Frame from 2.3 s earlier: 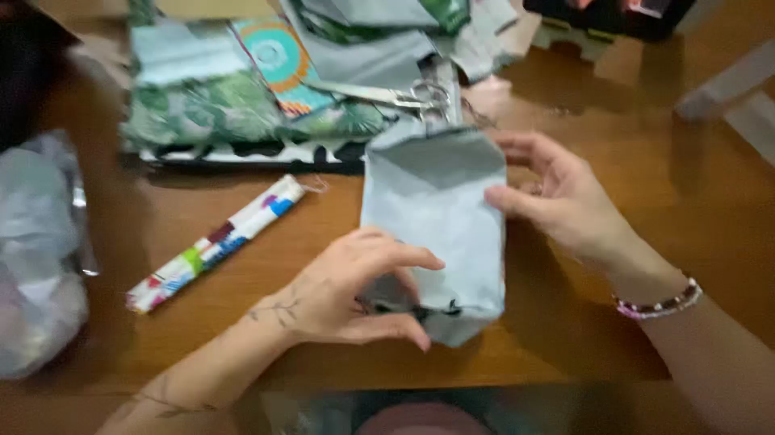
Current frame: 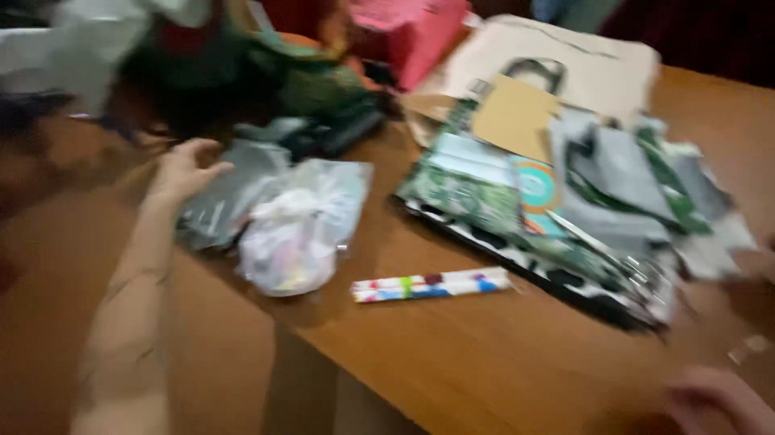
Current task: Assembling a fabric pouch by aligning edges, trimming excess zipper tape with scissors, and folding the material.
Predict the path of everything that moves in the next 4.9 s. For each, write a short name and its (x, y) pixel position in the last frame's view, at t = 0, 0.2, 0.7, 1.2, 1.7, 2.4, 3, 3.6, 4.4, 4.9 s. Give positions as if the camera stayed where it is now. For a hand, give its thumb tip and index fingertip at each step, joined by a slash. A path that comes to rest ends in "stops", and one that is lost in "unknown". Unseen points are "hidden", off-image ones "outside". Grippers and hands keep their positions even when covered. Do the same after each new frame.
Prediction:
leaf-print zipper pouch with gray lining: (621, 172) (621, 172) (621, 172) (643, 162) (582, 321) (569, 417) outside outside (620, 420) (624, 424)
green leaf-print fabric strap: (668, 184) (668, 184) (668, 184) (690, 166) (661, 366) outside (694, 320) (685, 344) stops
left hand: (229, 161)/(220, 146) (336, 160)/(341, 147) (590, 180)/(563, 179) (618, 127)/(592, 152) (515, 266)/(508, 282) (546, 336)/(530, 343) (602, 342)/(602, 343) outside/(619, 428) outside outside
right hand: (664, 386)/(662, 386) (658, 404)/(655, 400) (719, 406)/(717, 405) (758, 409)/(755, 406) outside/(716, 357) outside/(651, 402) outside (712, 397)/(743, 370) outside outside

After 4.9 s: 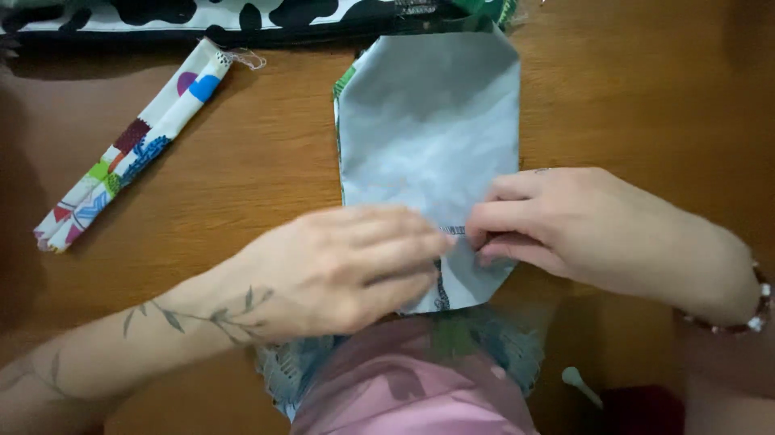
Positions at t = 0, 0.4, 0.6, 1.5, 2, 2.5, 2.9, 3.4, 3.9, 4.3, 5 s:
leaf-print zipper pouch with gray lining: (430, 167) (433, 165) (439, 167) (427, 216) (419, 208) (417, 196) (426, 245) outside (389, 268) (371, 221) (379, 193)
left hand: (414, 284)/(431, 273) (408, 338)/(459, 268) (401, 329)/(457, 266) (386, 327)/(415, 317) (390, 324)/(398, 318) (380, 279)/(391, 250) (383, 318)/(343, 307) outside (349, 170)/(326, 167) (345, 174)/(327, 185) (329, 165)/(312, 198)
right hand: (487, 252)/(483, 252) (487, 312)/(466, 274) (478, 303)/(464, 274) (496, 321)/(475, 310) (501, 274)/(485, 267) (485, 290)/(499, 274) (529, 236)/(539, 229) (588, 315)/(679, 327) (437, 219)/(430, 130) (447, 209)/(480, 156) (442, 222)/(463, 180)

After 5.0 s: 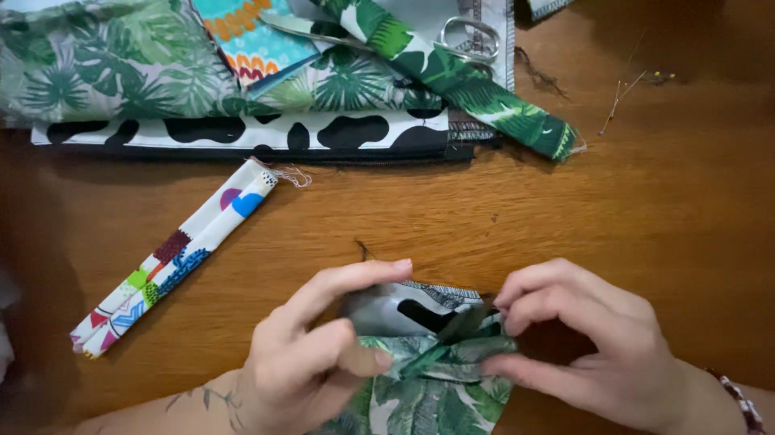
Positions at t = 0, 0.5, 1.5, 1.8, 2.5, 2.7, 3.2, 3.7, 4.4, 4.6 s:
leaf-print zipper pouch with gray lining: (430, 365) (419, 372) (447, 403) (447, 408) (426, 423) (431, 415) (436, 380) (433, 391) (446, 408) (453, 412)
left hand: (384, 345)/(362, 370) (394, 337)/(374, 340) (415, 379)/(425, 344) outside (409, 383)/(391, 355) (414, 371)/(401, 361) (413, 359)/(395, 355) (417, 362)/(409, 351) (463, 344)/(454, 314) (463, 348)/(438, 285)
right hand: (488, 373)/(512, 333) (487, 377)/(520, 343) (539, 418)/(527, 393) outside/(520, 401) (536, 341)/(535, 318) (681, 93)/(712, 60) outside outside (493, 355)/(509, 282) (498, 363)/(523, 316)

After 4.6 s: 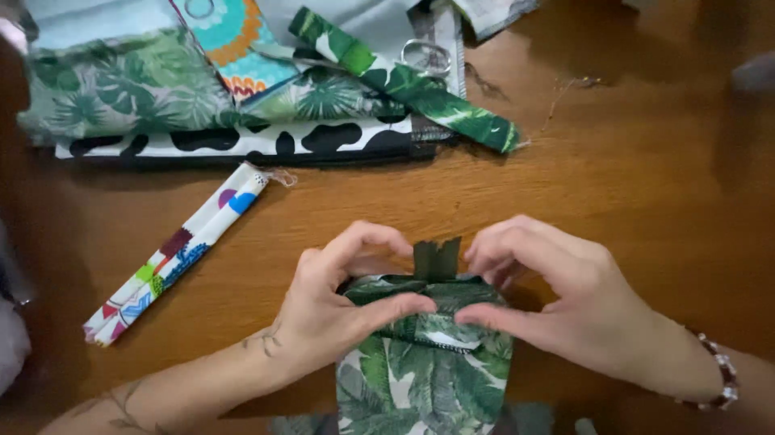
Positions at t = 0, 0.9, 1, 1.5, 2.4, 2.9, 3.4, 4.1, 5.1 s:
leaf-print zipper pouch with gray lining: (424, 360) (419, 325) (427, 329) (431, 351) (382, 337) (384, 329) (397, 315) (422, 299) (428, 300)
left hand: (431, 307)/(408, 255) (363, 287)/(398, 293) (387, 317)/(396, 321) (406, 316)/(409, 318) (322, 313)/(327, 289) (327, 323)/(344, 278) (297, 298)/(344, 278) (359, 306)/(376, 266) (413, 337)/(413, 278)
right hand: (462, 320)/(480, 277) (487, 305)/(474, 302) (474, 304)/(467, 297) (478, 322)/(469, 279) (450, 315)/(458, 278) (452, 329)/(425, 311) (466, 298)/(451, 276) (495, 284)/(479, 262) (470, 309)/(439, 262)

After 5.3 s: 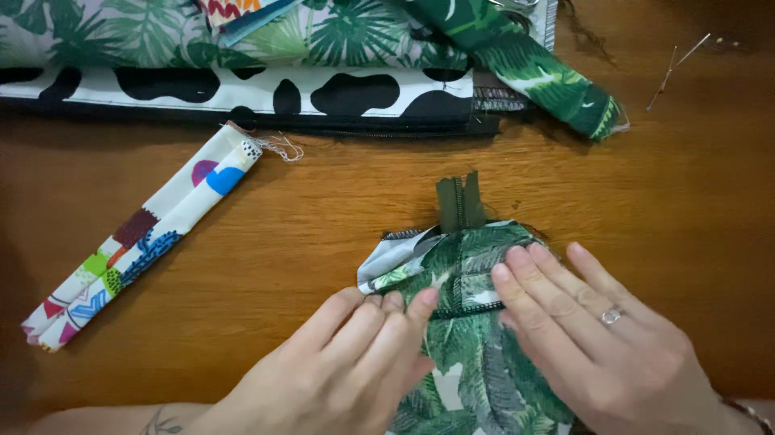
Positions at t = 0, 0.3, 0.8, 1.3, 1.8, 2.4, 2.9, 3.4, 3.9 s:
leaf-print zipper pouch with gray lining: (466, 329) (471, 335) (470, 354) (463, 368) (455, 401) (447, 412) (434, 406) (436, 393) (426, 391)
left hand: (437, 358)/(435, 292) (416, 316)/(401, 302) (398, 287)/(382, 267) (386, 288)/(394, 291) (377, 368)/(412, 381) (389, 382)/(434, 381) (384, 361)/(382, 334) (385, 434)/(383, 380) (356, 355)/(377, 353)
right hand: (510, 324)/(495, 277) (503, 291)/(546, 267) (512, 289)/(535, 260) (512, 311)/(538, 288) (532, 358)/(557, 324) (519, 354)/(519, 356) (493, 381)/(486, 333) (503, 358)/(482, 316) (509, 358)/(515, 348)

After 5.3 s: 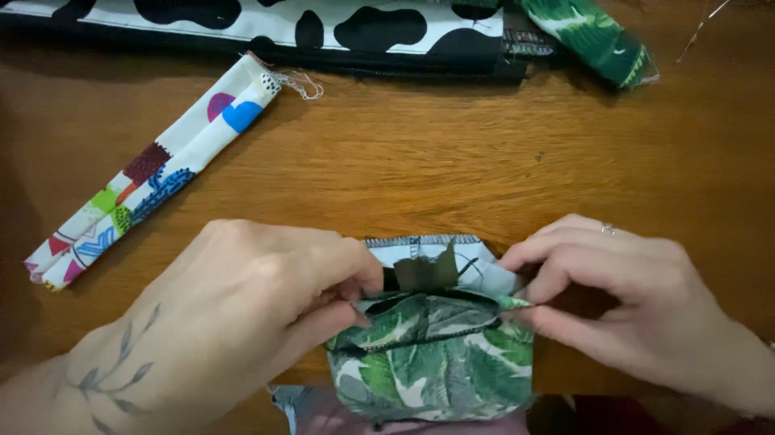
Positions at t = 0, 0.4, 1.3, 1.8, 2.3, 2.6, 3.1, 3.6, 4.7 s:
leaf-print zipper pouch with gray lining: (432, 335) (453, 331) (460, 332) (458, 333) (463, 336) (469, 337) (463, 342) (476, 333) (462, 353)
left hand: (364, 310)/(361, 302) (363, 316)/(390, 299) (392, 292)/(420, 253) (424, 319)/(421, 309) (432, 335)/(408, 331) (441, 333)/(417, 331) (429, 333)/(392, 335) (434, 341)/(406, 335) (419, 319)/(433, 297)
right hand: (509, 319)/(537, 312) (517, 326)/(539, 299) (538, 302)/(540, 284) (542, 301)/(541, 289) (547, 308)/(545, 299) (531, 319)/(534, 277) (538, 321)/(528, 298) (578, 323)/(551, 287) (546, 318)/(550, 302)

